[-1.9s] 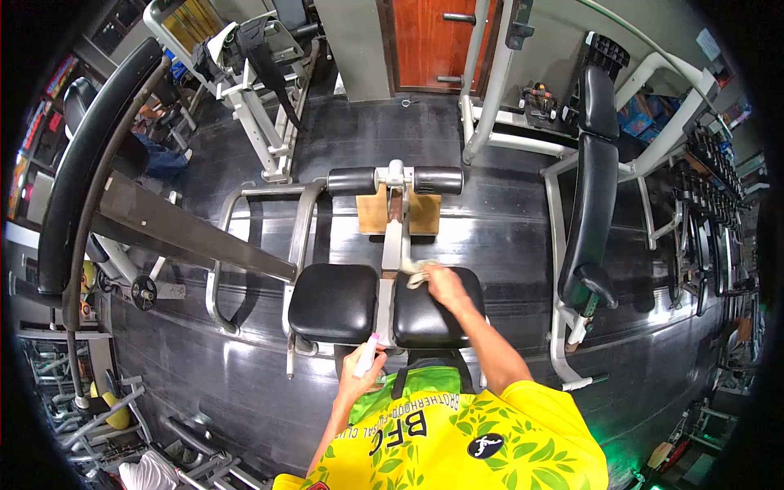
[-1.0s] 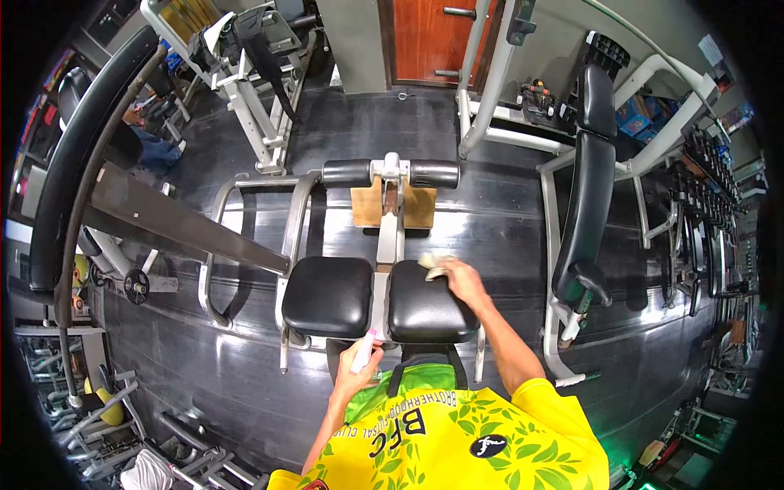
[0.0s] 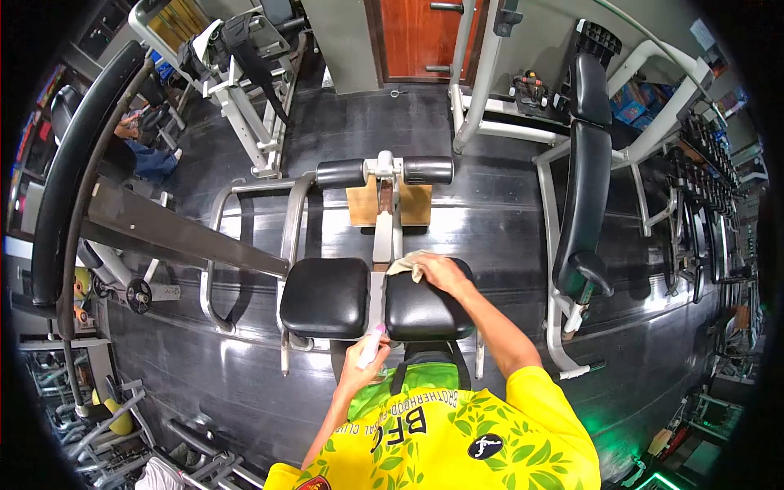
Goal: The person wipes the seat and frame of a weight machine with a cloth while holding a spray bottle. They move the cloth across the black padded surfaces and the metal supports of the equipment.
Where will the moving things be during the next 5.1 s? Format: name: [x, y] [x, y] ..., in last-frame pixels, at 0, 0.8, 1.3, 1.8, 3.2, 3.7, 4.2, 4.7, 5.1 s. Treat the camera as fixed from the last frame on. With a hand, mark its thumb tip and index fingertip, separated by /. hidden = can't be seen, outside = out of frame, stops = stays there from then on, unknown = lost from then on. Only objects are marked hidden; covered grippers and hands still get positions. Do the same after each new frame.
beige cleaning cloth: [408, 265] [464, 269] [467, 277] [468, 323] [399, 272] [387, 293] [415, 350] [499, 338] [512, 321]
spray bottle with pink nozzle: [370, 350] [364, 353] [353, 362] [340, 374] [330, 397] [330, 401] [347, 391] [387, 369] [400, 354]
left hand: [389, 349]/[386, 341] [384, 352]/[383, 343] [371, 364]/[371, 356] [359, 378]/[358, 370] [348, 398]/[347, 389] [346, 400]/[345, 392] [363, 393]/[363, 386] [399, 374]/[396, 368] [412, 358]/[408, 355]
right hand: [423, 267]/[413, 260] [482, 273]/[475, 266] [483, 292]/[481, 281] [473, 335]/[480, 322] [403, 277]/[407, 262] [380, 302]/[383, 297] [428, 355]/[425, 342] [503, 349]/[504, 335] [526, 324]/[518, 312]

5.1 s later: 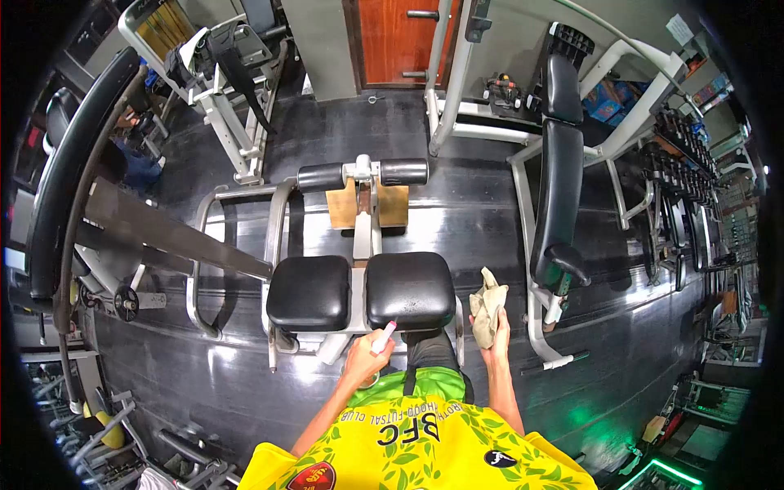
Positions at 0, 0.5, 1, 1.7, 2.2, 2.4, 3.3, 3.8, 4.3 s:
beige cleaning cloth: [488, 307] [478, 273] [395, 260] [416, 267] [424, 277] [411, 276] [380, 299] [432, 309] [381, 291]
spray bottle with pink nozzle: [381, 341] [402, 334] [369, 350] [355, 348] [351, 345] [343, 346] [350, 343] [346, 348] [346, 351]
left hand: [393, 344]/[389, 341] [412, 337]/[408, 334] [384, 352]/[382, 346] [369, 349]/[368, 343] [367, 345]/[365, 339] [360, 346]/[359, 340] [367, 343]/[366, 338] [364, 346]/[361, 339] [361, 350]/[360, 342]
right hand: [501, 309]/[493, 299] [481, 280]/[483, 270] [405, 270]/[395, 259] [432, 275]/[423, 266] [445, 286]/[433, 274] [429, 285]/[417, 276] [399, 314]/[384, 304] [453, 305]/[443, 295] [400, 305]/[386, 296]

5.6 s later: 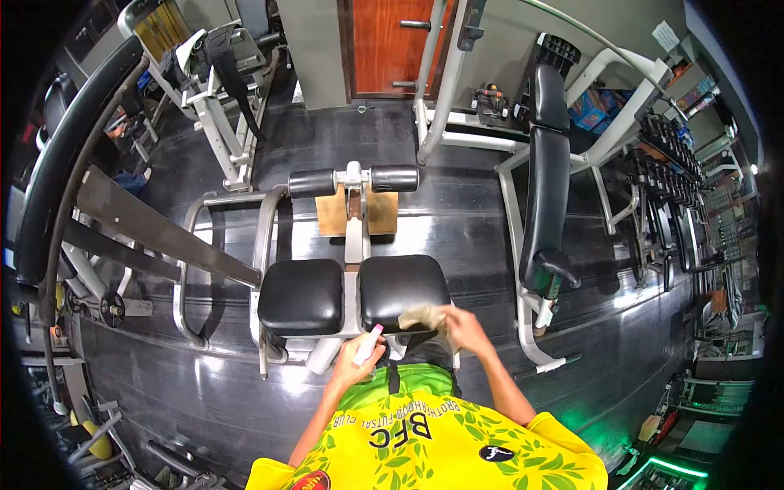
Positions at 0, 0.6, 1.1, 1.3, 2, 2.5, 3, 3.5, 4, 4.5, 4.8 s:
beige cleaning cloth: [423, 317] [427, 271] [451, 300] [450, 262] [451, 293] [434, 339] [433, 260] [396, 255] [357, 262] [367, 277] [368, 314]
spray bottle with pink nozzle: [365, 349] [362, 353] [362, 348] [361, 351] [354, 359] [355, 342] [346, 348] [339, 355] [331, 359] [321, 362] [320, 362]
left hand: [382, 348]/[380, 340] [379, 353]/[377, 345] [381, 348]/[378, 340] [378, 351]/[376, 343] [371, 359]/[370, 353] [372, 342]/[371, 336] [365, 345]/[363, 339] [357, 350]/[354, 346] [348, 353]/[346, 349] [338, 354]/[336, 347] [337, 354]/[334, 347]
right hand: [450, 317]/[442, 306] [435, 286]/[430, 271] [468, 306]/[463, 298] [453, 273]/[455, 262] [452, 302]/[449, 298] [442, 336]/[443, 327] [441, 262]/[438, 257] [400, 254]/[392, 257] [360, 261]/[352, 265] [350, 294]/[352, 294] [351, 332]/[355, 331]

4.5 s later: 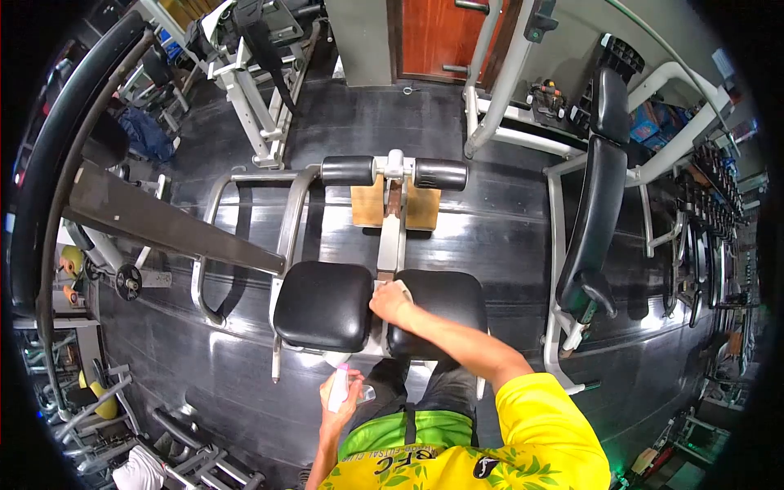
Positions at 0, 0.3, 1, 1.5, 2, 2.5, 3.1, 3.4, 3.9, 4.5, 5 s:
beige cleaning cloth: [401, 290] [397, 335] [488, 353] [457, 327] [446, 310] [453, 295] [466, 275] [401, 281] [409, 265] [399, 343] [407, 297]
spray bottle with pink nozzle: [339, 388] [337, 390] [354, 378] [363, 384] [361, 392] [363, 392] [371, 396] [371, 397] [381, 400] [367, 397] [349, 387]
left hand: [359, 381]/[357, 374] [357, 383]/[355, 375] [376, 372]/[375, 364] [387, 380]/[386, 373] [384, 387]/[382, 378] [384, 389]/[383, 380] [389, 396]/[388, 386] [390, 395]/[389, 386] [400, 398]/[400, 388] [387, 396]/[385, 387] [368, 385]/[366, 376]
right hand: [380, 308]/[382, 307] [376, 353]/[380, 351] [503, 372]/[494, 363] [464, 346]/[458, 333] [451, 326]/[443, 315] [459, 308]/[453, 298] [476, 278]/[471, 272] [407, 286]/[397, 280] [415, 265]/[411, 262] [412, 359]/[402, 353] [419, 318]/[411, 305]

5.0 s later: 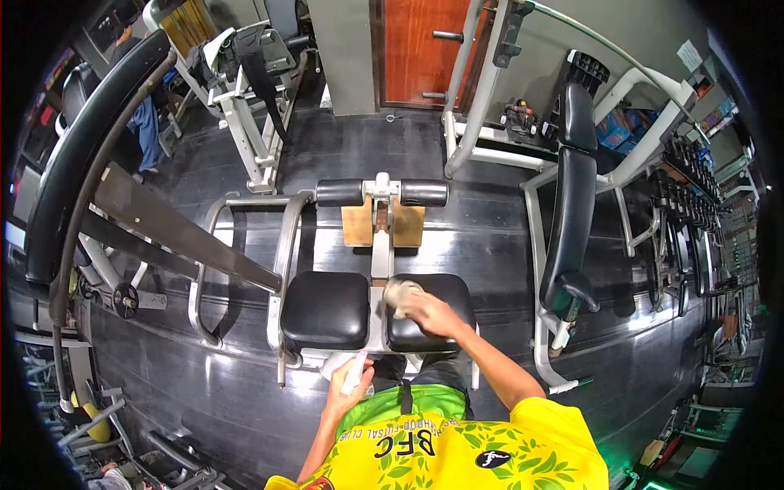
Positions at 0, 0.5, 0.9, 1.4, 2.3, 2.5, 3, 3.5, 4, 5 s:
beige cleaning cloth: [401, 295] [388, 280] [391, 344] [391, 279] [462, 335] [475, 291] [457, 287] [388, 285] [438, 335] [435, 278]
spray bottle with pink nozzle: [354, 375] [352, 365] [358, 342] [363, 352] [378, 340] [375, 343] [361, 362] [351, 379] [367, 362] [360, 360]
left hand: [371, 371]/[370, 364] [369, 363]/[367, 356] [375, 342]/[374, 334] [380, 349]/[379, 344] [396, 341]/[395, 333] [393, 344]/[391, 337] [379, 361]/[376, 353] [368, 376]/[366, 370] [387, 359]/[385, 352] [377, 358]/[376, 351]
right hand: [413, 314]/[405, 302] [398, 285]/[390, 277] [408, 338]/[394, 334] [402, 281]/[394, 273] [477, 341]/[472, 328] [489, 309]/[488, 297] [461, 295]/[463, 279] [401, 286]/[393, 278] [463, 348]/[448, 338] [443, 283]/[443, 275]

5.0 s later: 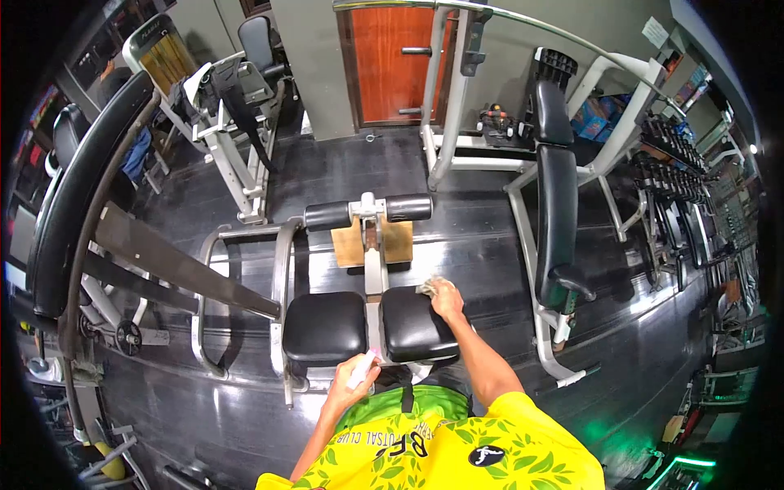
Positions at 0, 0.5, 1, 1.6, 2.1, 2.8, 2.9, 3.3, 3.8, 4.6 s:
beige cleaning cloth: [426, 288] [401, 334] [444, 288] [448, 268] [367, 322] [366, 333] [367, 344] [425, 281] [382, 340] [472, 334]
spray bottle with pink nozzle: [360, 372] [362, 375] [364, 382] [369, 389] [364, 388] [362, 390] [362, 389] [361, 397] [369, 388] [409, 391]
left hand: [377, 369]/[375, 362] [380, 373]/[378, 366] [381, 379]/[378, 373] [386, 388]/[384, 381] [382, 385]/[380, 379] [378, 387]/[376, 381] [379, 388]/[378, 381] [376, 394]/[375, 388] [387, 384]/[386, 377] [423, 394]/[419, 388]
right hand: [434, 292]/[434, 284] [423, 346]/[408, 335] [449, 296]/[442, 284] [453, 280]/[450, 268] [374, 316]/[370, 309] [378, 334]/[369, 327] [379, 336]/[372, 327] [432, 285]/[426, 277] [394, 350]/[380, 343] [490, 339]/[487, 330]

